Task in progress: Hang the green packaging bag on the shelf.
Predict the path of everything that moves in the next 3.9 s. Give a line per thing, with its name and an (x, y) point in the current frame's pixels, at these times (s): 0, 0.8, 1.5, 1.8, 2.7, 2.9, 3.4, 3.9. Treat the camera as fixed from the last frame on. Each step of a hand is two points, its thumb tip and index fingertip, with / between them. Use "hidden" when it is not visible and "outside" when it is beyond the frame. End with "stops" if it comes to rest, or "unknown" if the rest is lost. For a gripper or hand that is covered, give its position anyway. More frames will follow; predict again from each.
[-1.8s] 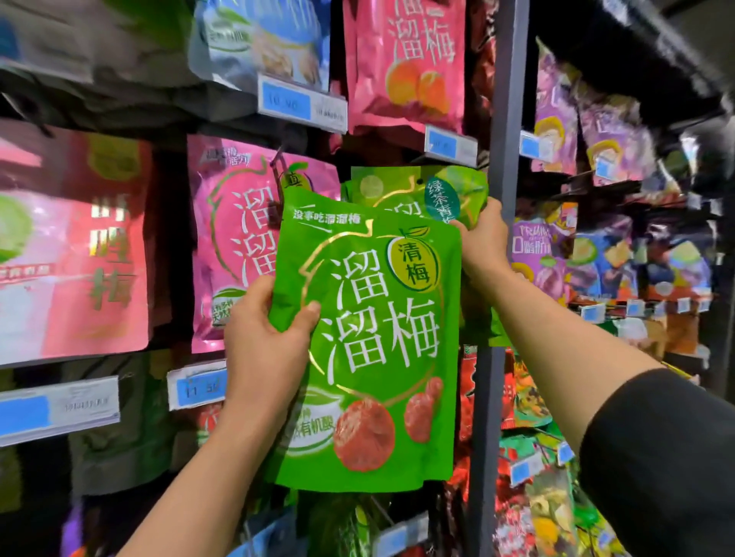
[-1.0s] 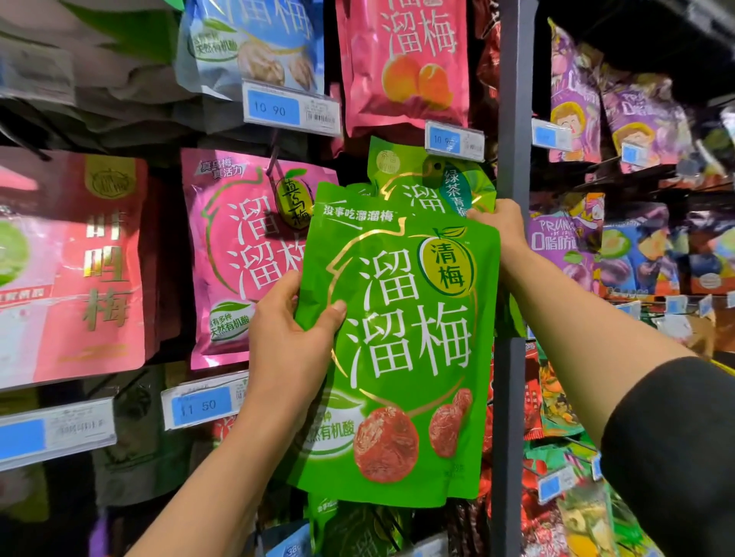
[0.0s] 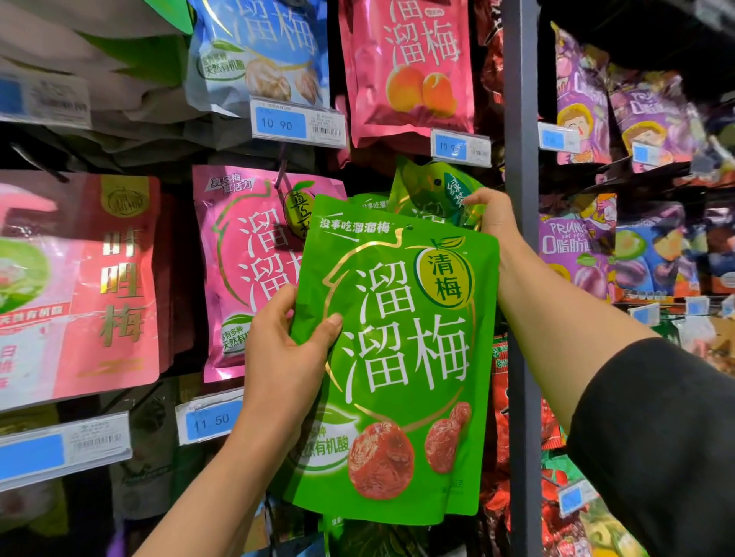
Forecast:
bright green plum bags: (390, 358) (394, 354) (391, 346) (389, 353) (384, 341) (379, 341) (375, 331) (415, 292)
left hand: (342, 317)/(341, 290) (343, 314)/(341, 290) (339, 309)/(337, 285) (339, 314)/(339, 290) (338, 301)/(334, 277) (331, 305)/(330, 280) (327, 298)/(325, 271) (379, 263)/(349, 256)
right hand: (449, 201)/(451, 203) (458, 183)/(466, 199) (463, 185)/(467, 183) (458, 205)/(462, 207) (459, 188)/(463, 185) (454, 194)/(460, 191) (491, 188)/(480, 206) (440, 222)/(447, 214)

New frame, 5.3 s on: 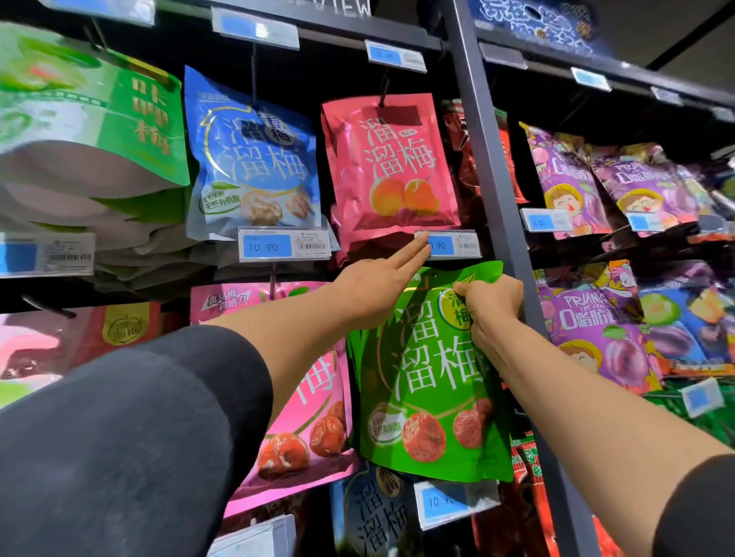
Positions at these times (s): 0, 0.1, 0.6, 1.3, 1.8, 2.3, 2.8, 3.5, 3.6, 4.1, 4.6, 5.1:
bright green plum bags: (432, 370) (431, 370) (419, 377) (427, 394) stops
left hand: (376, 285)/(431, 238) (374, 286)/(430, 240) (375, 288)/(431, 241) outside unknown
right hand: (450, 283)/(461, 279) (446, 286)/(454, 283) (425, 304)/(444, 310) outside unknown

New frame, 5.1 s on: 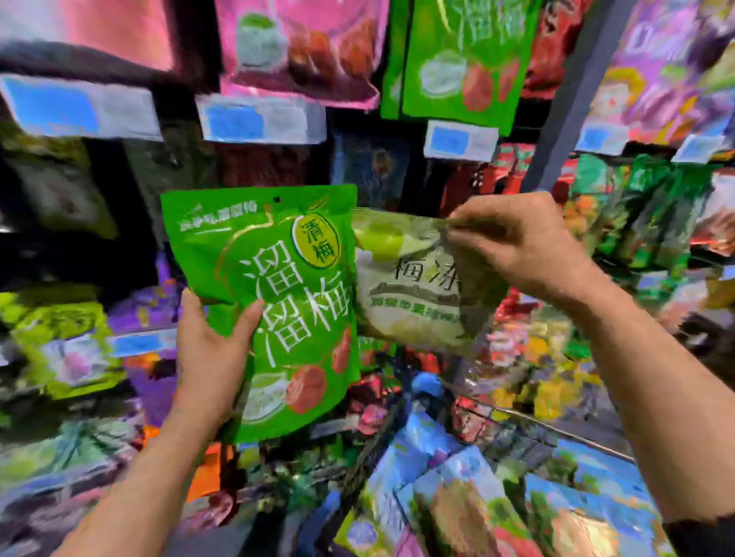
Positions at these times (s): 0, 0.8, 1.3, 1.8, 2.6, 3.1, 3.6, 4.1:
bright green plum bags: (276, 304) hidden outside outside outside outside outside outside
pale green plum jelly bag: (423, 281) outside outside outside outside outside outside outside

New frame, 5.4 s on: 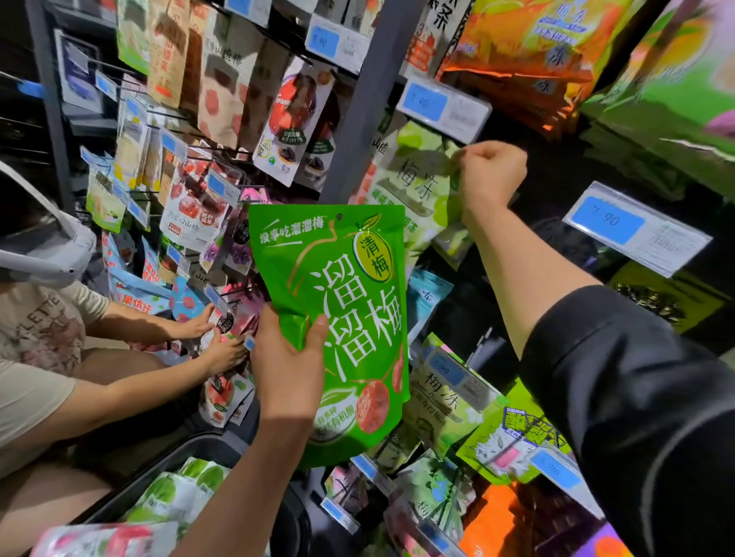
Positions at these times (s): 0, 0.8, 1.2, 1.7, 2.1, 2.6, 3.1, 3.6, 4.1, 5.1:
bright green plum bags: (339, 327) (447, 363) outside hidden hidden hidden hidden hidden hidden hidden
pale green plum jelly bag: (413, 189) (443, 202) (443, 202) hidden hidden hidden hidden hidden hidden hidden
left hand: (324, 316)/(297, 298) (428, 340)/(423, 322) outside unknown
right hand: (464, 160)/(455, 150) (498, 301)/(484, 296) outside unknown

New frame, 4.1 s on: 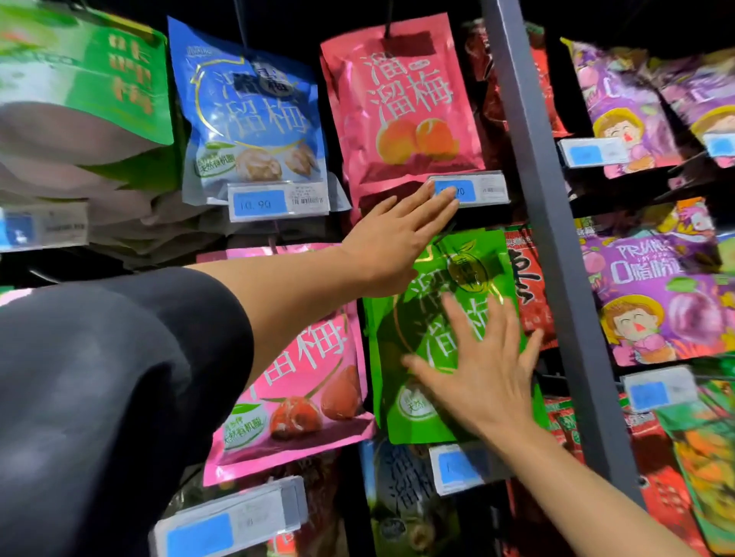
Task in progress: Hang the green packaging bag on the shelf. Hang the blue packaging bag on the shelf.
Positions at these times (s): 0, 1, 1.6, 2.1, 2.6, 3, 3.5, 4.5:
bright green plum bags: (448, 333) (459, 410) hidden hidden hidden hidden hidden hidden
left hand: (408, 268)/(452, 197) outside unknown
right hand: (409, 354)/(448, 288) outside unknown

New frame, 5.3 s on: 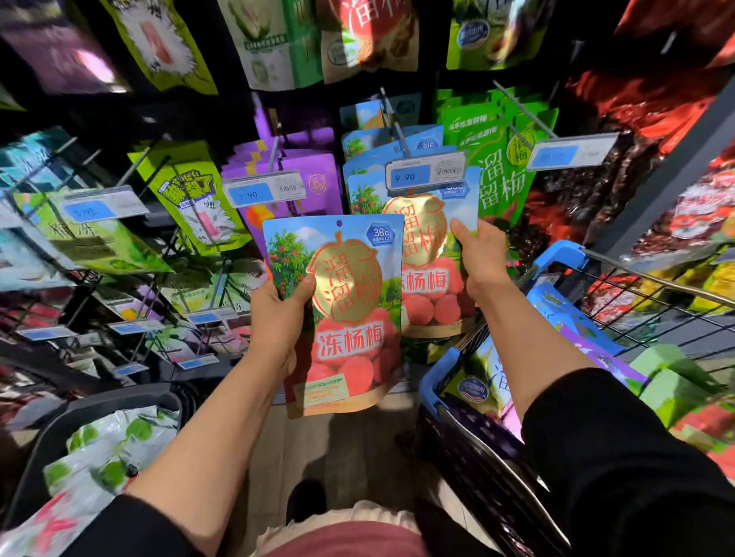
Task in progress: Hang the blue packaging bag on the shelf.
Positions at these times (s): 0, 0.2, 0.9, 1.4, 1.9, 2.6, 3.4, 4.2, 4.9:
blue bayberry snack bag: (341, 312) (342, 312) (354, 308) (369, 309) (358, 307) (365, 291) (365, 292) (375, 289) (373, 289)
blue bayberry snack bag: (431, 253) (432, 251) (431, 247) (441, 241) (432, 253) (436, 240) stops
left hand: (309, 275)/(307, 270) (311, 276)/(313, 271) (324, 277)/(323, 271) (338, 278)/(338, 276) (331, 274)/(332, 270) (336, 258)/(337, 255) (340, 261)/(341, 263) (351, 253)/(355, 259) (351, 257)/(353, 259)
right hand: (455, 220)/(452, 229) (457, 224)/(451, 227) (450, 217)/(447, 214) (453, 215)/(451, 218) (450, 225)/(448, 232) (450, 209)/(449, 214) (443, 214)/(449, 227) (438, 214)/(450, 233) (441, 213)/(444, 230)

